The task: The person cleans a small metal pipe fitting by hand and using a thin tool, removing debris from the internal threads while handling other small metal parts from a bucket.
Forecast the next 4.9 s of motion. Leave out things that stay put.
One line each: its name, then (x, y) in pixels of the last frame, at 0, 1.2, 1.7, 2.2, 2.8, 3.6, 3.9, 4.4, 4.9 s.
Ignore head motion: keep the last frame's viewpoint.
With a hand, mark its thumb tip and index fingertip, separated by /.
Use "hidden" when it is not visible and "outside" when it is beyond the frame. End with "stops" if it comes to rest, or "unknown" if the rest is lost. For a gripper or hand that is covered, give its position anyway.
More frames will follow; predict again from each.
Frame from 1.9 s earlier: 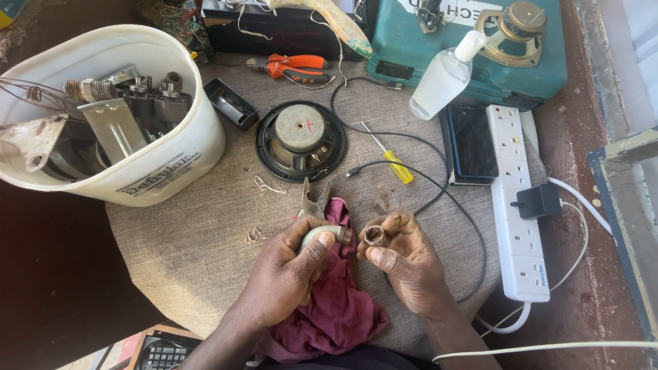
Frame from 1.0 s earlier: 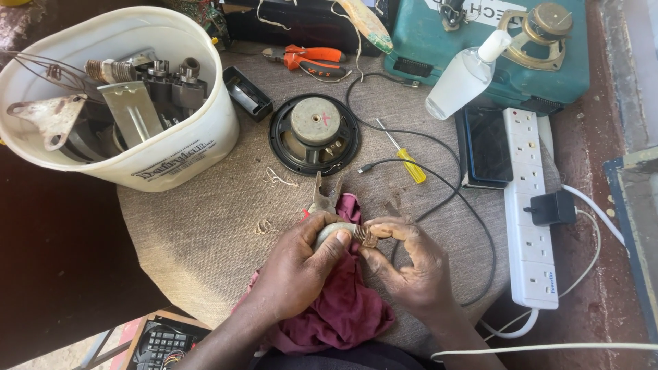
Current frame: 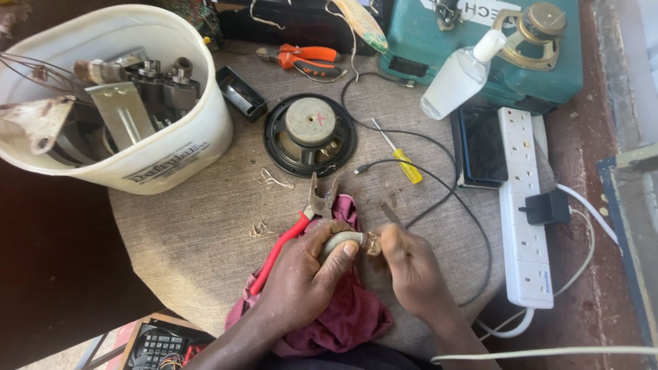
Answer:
curved grey metal pipe with threaded ends: (338, 239) (347, 246) (355, 252) (367, 256) (371, 251) (381, 260) (367, 233) (361, 228) (371, 231)
left hand: (355, 244)/(359, 238) (364, 255)/(367, 241) (374, 255)/(373, 267) (370, 253)/(375, 271) (371, 251)/(377, 266) (388, 272)/(388, 241) (380, 243)/(377, 230) (374, 237)/(366, 218) (378, 242)/(378, 208)
right hand: (387, 231)/(372, 255) (383, 259)/(367, 240) (386, 248)/(390, 270) (392, 260)/(403, 266) (396, 254)/(407, 262) (407, 227)/(407, 263) (406, 215)/(401, 236) (383, 213)/(381, 220) (383, 197)/(372, 228)

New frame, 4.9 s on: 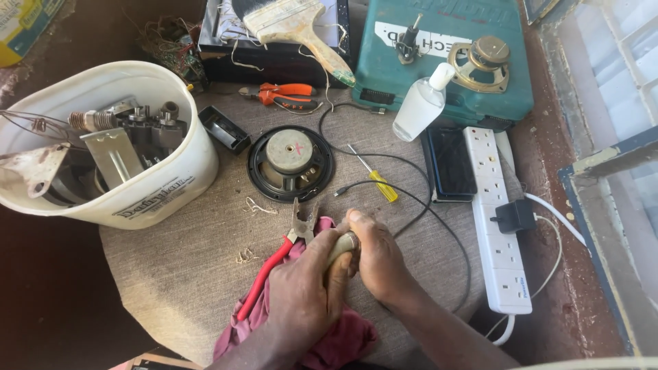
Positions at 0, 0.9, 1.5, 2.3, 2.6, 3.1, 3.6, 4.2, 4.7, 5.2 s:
curved grey metal pipe with threaded ends: (340, 247) (330, 245) (332, 254) (286, 241) (286, 245) (283, 250) (283, 253) (288, 256) (286, 253) (295, 252)
small brass threaded pipe fitting: hidden hidden hidden (327, 233) (326, 236) (325, 242) (324, 246) (332, 250) (351, 244) (349, 244)
left hand: (347, 257)/(345, 224) (341, 254)/(339, 224) (341, 269)/(335, 232) (293, 240)/(307, 231) (294, 242)/(305, 232) (293, 245)/(305, 236) (296, 246)/(307, 238) (300, 250)/(311, 246) (295, 248)/(308, 244) (298, 245)/(310, 256)
right hand: (352, 214)/(344, 244) (356, 211)/(338, 236) (358, 216)/(353, 240) (324, 248)/(320, 232) (325, 229)/(318, 263) (328, 253)/(328, 228) (325, 260)/(332, 244) (330, 266)/(340, 251) (355, 262)/(362, 238) (352, 263)/(360, 240)

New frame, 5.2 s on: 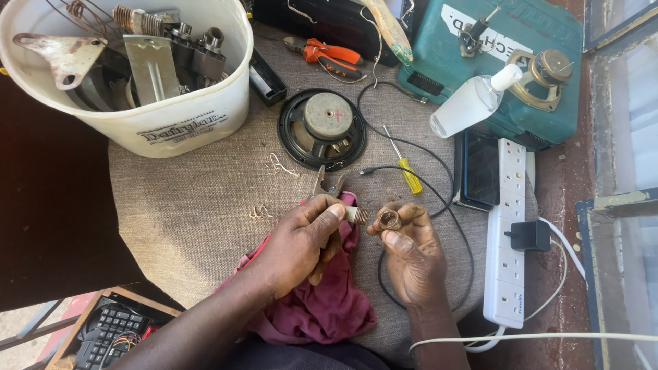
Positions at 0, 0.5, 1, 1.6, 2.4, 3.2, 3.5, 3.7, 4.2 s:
curved grey metal pipe with threaded ends: (339, 214) (337, 216) (338, 207) (281, 176) (273, 183) stops
small brass threaded pipe fitting: (389, 219) (390, 221) (391, 219) (416, 206) (394, 229) (378, 221) (381, 225) (380, 228) (375, 234)
thin flat metal scraping tool: hidden hidden hidden (395, 219) hidden (407, 234) (444, 238) (440, 236) (436, 247)
left hand: (340, 208)/(348, 222) (340, 205)/(350, 226) (338, 203)/(351, 217) (294, 174)/(292, 165) (389, 246)/(396, 210) (381, 238)/(377, 213) (387, 239)/(377, 218) (385, 238)/(373, 227) (384, 240)/(377, 226)
right hand: (387, 238)/(400, 218) (389, 242)/(401, 220) (393, 237)/(404, 215) (421, 224)/(414, 200) (404, 244)/(404, 224) (411, 256)/(414, 235) (433, 250)/(431, 241) (426, 246)/(425, 237) (419, 248)/(415, 241)

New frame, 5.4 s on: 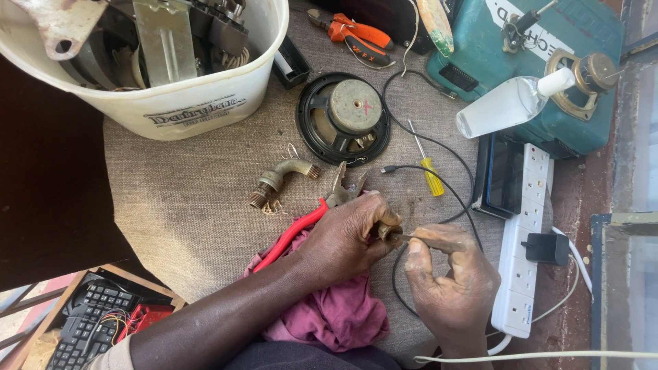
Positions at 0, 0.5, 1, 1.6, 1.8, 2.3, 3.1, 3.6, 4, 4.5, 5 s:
small brass threaded pipe fitting: (390, 235) (389, 235) (381, 216) (373, 196) (374, 196) (391, 213) (398, 225) (399, 226) (400, 228) stops
thin flat metal scraping tool: (432, 242) (451, 248) (451, 232) (427, 231) (435, 240) (444, 242) (442, 235) (446, 232) (441, 236) (441, 249) (431, 256)
left hand: (399, 239)/(392, 232) (396, 242)/(385, 236) (399, 231)/(390, 210) (375, 207)/(382, 175) (377, 208)/(383, 177) (386, 223)/(402, 194) (391, 233)/(412, 218) stops
right hand: (417, 241)/(422, 234) (439, 243)/(442, 244) (453, 233)/(451, 224) (425, 230)/(428, 229) (428, 240)/(434, 235) (434, 246)/(442, 240) (426, 237)/(432, 227) (434, 232)/(442, 225) (425, 237)/(431, 228) (427, 251)/(437, 245) (418, 258)/(428, 257)

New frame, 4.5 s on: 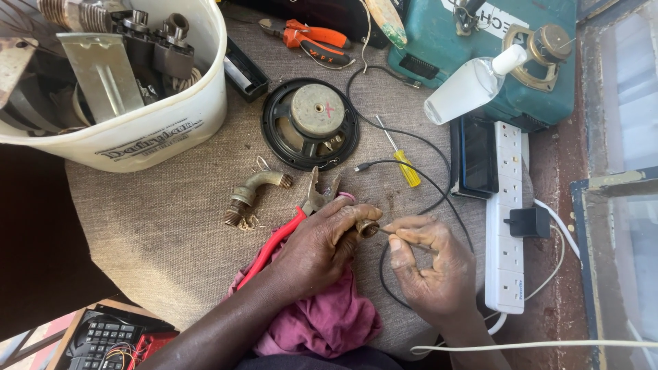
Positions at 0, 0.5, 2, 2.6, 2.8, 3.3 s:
small brass threaded pipe fitting: (368, 228) (369, 227) (361, 230) (361, 229) (361, 225) (340, 202)
thin flat metal scraping tool: (406, 239) (396, 248) (400, 244) (405, 242) (411, 237) (398, 235)
left hand: (359, 233)/(377, 215) (358, 232)/(377, 213) (352, 236)/(353, 230) (366, 236)/(360, 222) (366, 238)/(361, 215) (352, 214)/(341, 197)
right hand: (394, 243)/(402, 236) (385, 251)/(394, 249) (395, 246)/(395, 239) (423, 241)/(415, 233) (430, 236)/(423, 229) (396, 240)/(394, 225)

